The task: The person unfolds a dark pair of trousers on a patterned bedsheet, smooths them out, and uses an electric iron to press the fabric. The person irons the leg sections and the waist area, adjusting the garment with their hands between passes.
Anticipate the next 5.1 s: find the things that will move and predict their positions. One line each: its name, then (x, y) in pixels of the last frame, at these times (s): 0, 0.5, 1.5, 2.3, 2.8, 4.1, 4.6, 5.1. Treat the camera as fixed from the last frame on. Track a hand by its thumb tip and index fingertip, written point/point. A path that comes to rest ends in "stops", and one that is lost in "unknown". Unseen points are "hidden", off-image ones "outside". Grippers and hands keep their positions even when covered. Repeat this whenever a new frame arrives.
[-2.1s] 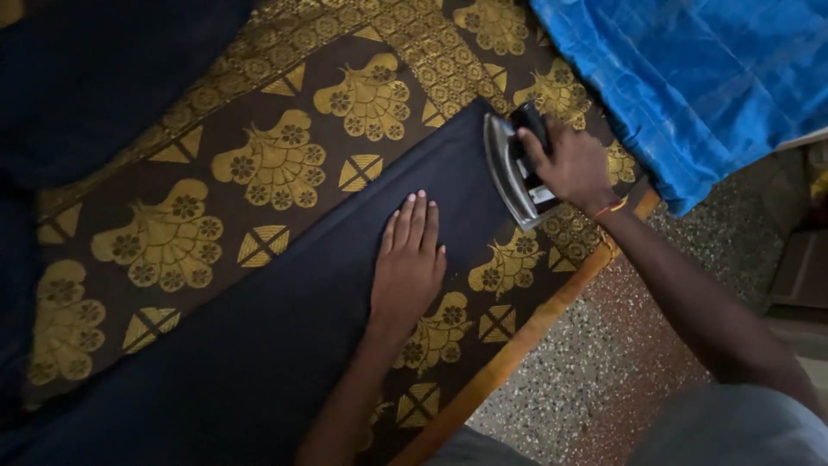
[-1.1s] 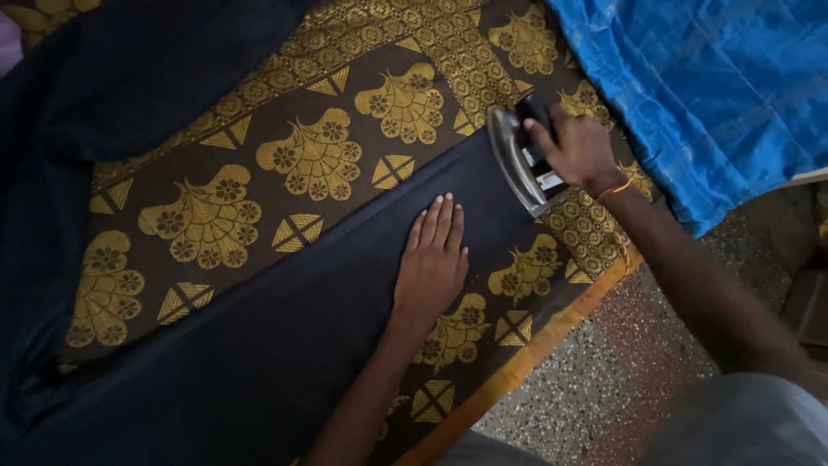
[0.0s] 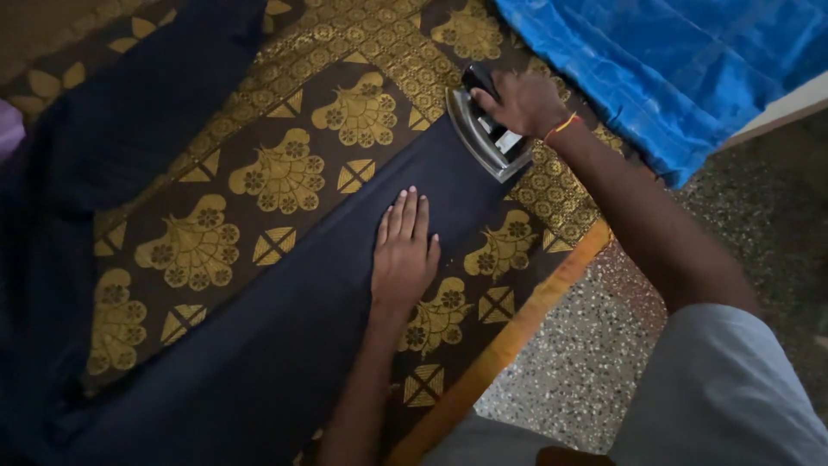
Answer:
steel electric iron with black handle: (489, 126) (523, 173) (471, 125) (502, 172) (463, 115) (502, 165) (511, 157) (504, 184)
left hand: (434, 236)/(421, 198) (433, 236)/(418, 198) (454, 202)/(441, 173) (442, 188)/(436, 164) (440, 181)/(436, 160) (420, 184)/(427, 167) (427, 180)/(434, 160) (425, 185)/(432, 167)
right hand: (475, 94)/(500, 93) (511, 142)/(531, 143) (449, 96)/(466, 96) (487, 142)/(511, 147) (449, 73)/(472, 94) (497, 140)/(528, 132) (516, 127)/(540, 135) (510, 155)/(530, 166)

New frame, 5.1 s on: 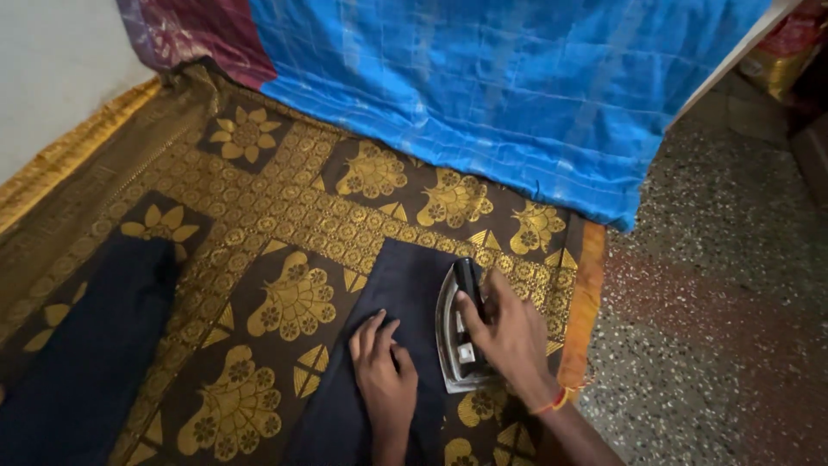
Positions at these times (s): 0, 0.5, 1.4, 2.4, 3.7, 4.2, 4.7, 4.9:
steel electric iron with black handle: (467, 326) (457, 280) (459, 293) (483, 253) (454, 364) (447, 397) (436, 421) (434, 431)
left hand: (392, 345)/(393, 324) (393, 346)/(393, 325) (431, 407)/(411, 365) (504, 400)/(483, 358) outside outside outside outside
right hand: (463, 297)/(486, 299) (453, 248)/(478, 245) (457, 259)/(485, 257) (509, 248)/(503, 227) (489, 351)/(468, 355) (481, 396)/(462, 392) (471, 423)/(451, 421) (466, 430)/(449, 432)

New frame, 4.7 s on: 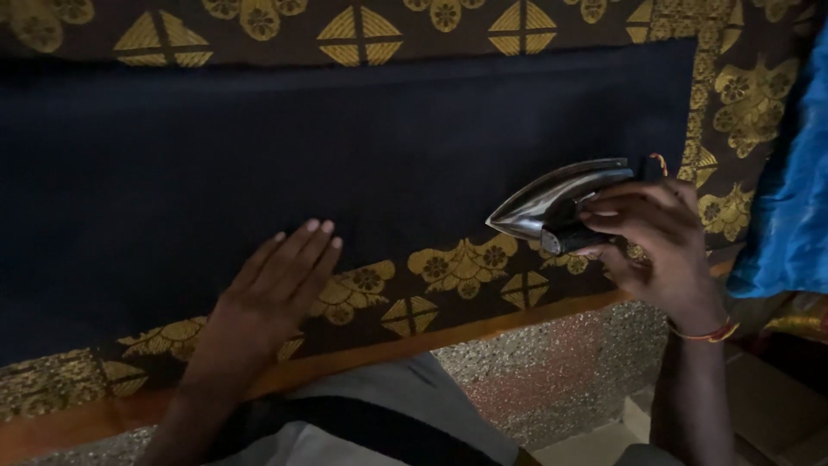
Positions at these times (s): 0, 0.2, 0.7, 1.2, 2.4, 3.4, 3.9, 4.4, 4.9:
steel electric iron with black handle: (567, 206) (558, 210) (535, 217) (536, 227) (499, 282) (399, 204) (415, 218) (472, 213) (475, 195)
left hand: (304, 284)/(337, 240) (280, 292)/(300, 242) (243, 292)/(250, 240) (339, 292)/(355, 243) (448, 168)/(494, 145) (363, 232)/(356, 216) (414, 214)/(353, 168) (475, 236)/(471, 184) (478, 207)/(459, 156)
right hand: (591, 242)/(591, 222) (584, 240)/(581, 226) (556, 257)/(560, 232) (565, 252)/(567, 243) (516, 310)/(527, 281) (383, 226)/(413, 212) (529, 188)/(552, 173) (528, 181)/(545, 168) (530, 180)/(545, 169)

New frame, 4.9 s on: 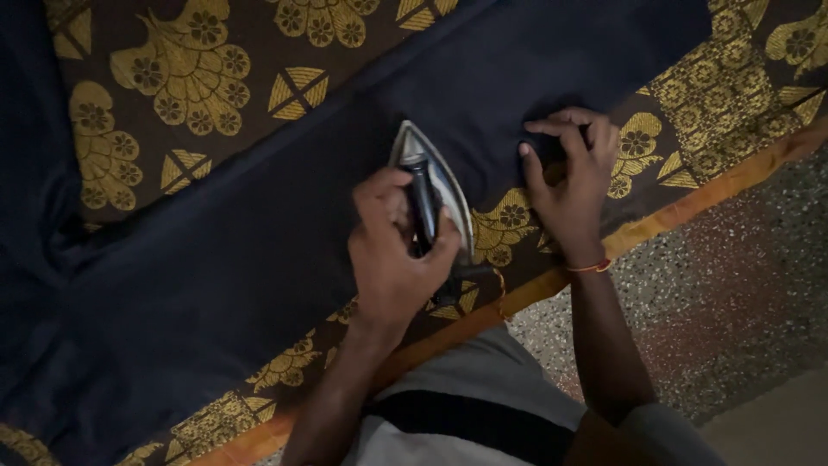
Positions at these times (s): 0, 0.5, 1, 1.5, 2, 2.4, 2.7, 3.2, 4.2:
steel electric iron with black handle: (431, 201) (449, 159) (477, 186) (462, 141) (458, 175) (521, 217) (527, 193) (508, 138) (545, 168)
left hand: (445, 208)/(402, 171) (468, 132)/(420, 97) (495, 161)/(451, 120) (384, 160)/(355, 126) (362, 239)/(361, 209) (398, 228)/(407, 184) (411, 229)/(423, 188) (414, 223)/(422, 182) (429, 228)/(433, 181)
right hand: (522, 146)/(533, 130) (527, 144)/(536, 130) (605, 127)/(591, 125) (570, 125)/(579, 93) (468, 180)/(485, 157) (546, 215)/(575, 202) (556, 184)/(581, 173) (533, 105)/(562, 113) (589, 129)/(618, 140)

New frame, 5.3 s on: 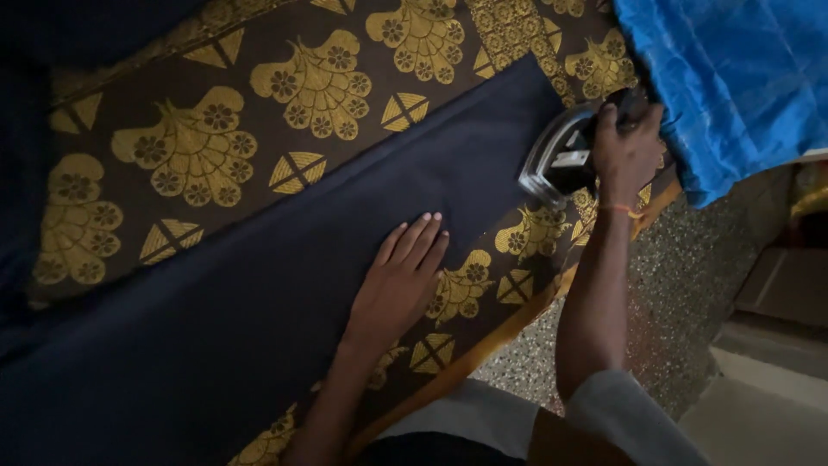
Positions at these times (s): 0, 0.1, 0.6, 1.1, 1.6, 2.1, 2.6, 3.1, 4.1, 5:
steel electric iron with black handle: (576, 148) (581, 141) (575, 142) (506, 215) (472, 182) (495, 217) (526, 264) (461, 280) (450, 266) (410, 308)
left hand: (442, 274)/(442, 233) (443, 274)/(442, 234) (425, 282)/(433, 246) (429, 276)/(430, 238) (426, 279)/(426, 242) (427, 286)/(428, 248) (427, 257)/(441, 223) (372, 280)/(361, 233) (328, 335)/(302, 284) (323, 349)/(297, 301)
right hand: (608, 110)/(638, 109) (616, 101)/(645, 105) (592, 118)/(622, 97) (527, 201)/(547, 177) (478, 144)/(505, 130) (504, 187)/(525, 174) (547, 243)/(568, 239) (471, 266)/(487, 256) (474, 289)/(475, 246) (441, 334)/(437, 295)

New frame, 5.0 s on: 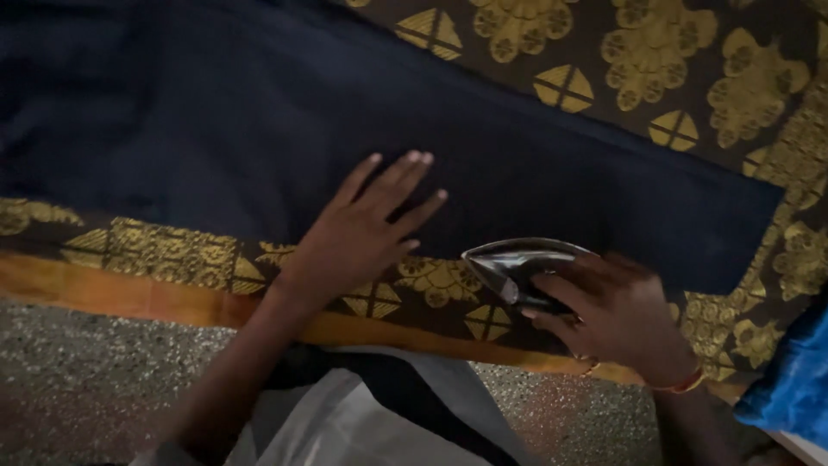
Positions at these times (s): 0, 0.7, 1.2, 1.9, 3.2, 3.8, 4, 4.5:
steel electric iron with black handle: (528, 276) (481, 282) (451, 282) (395, 273) (270, 300) (241, 299) stops
left hand: (423, 247)/(443, 193) (240, 237)/(131, 188) (220, 234)/(139, 187) (196, 252)/(119, 212) (102, 244)/(32, 220) (89, 239)/(33, 221) (80, 239)/(17, 223) outside
right hand: (528, 315)/(546, 284) (480, 319)/(498, 285) (453, 323)/(466, 286) (397, 311)/(428, 263) (267, 317)/(292, 277) (239, 312)/(263, 275) stops

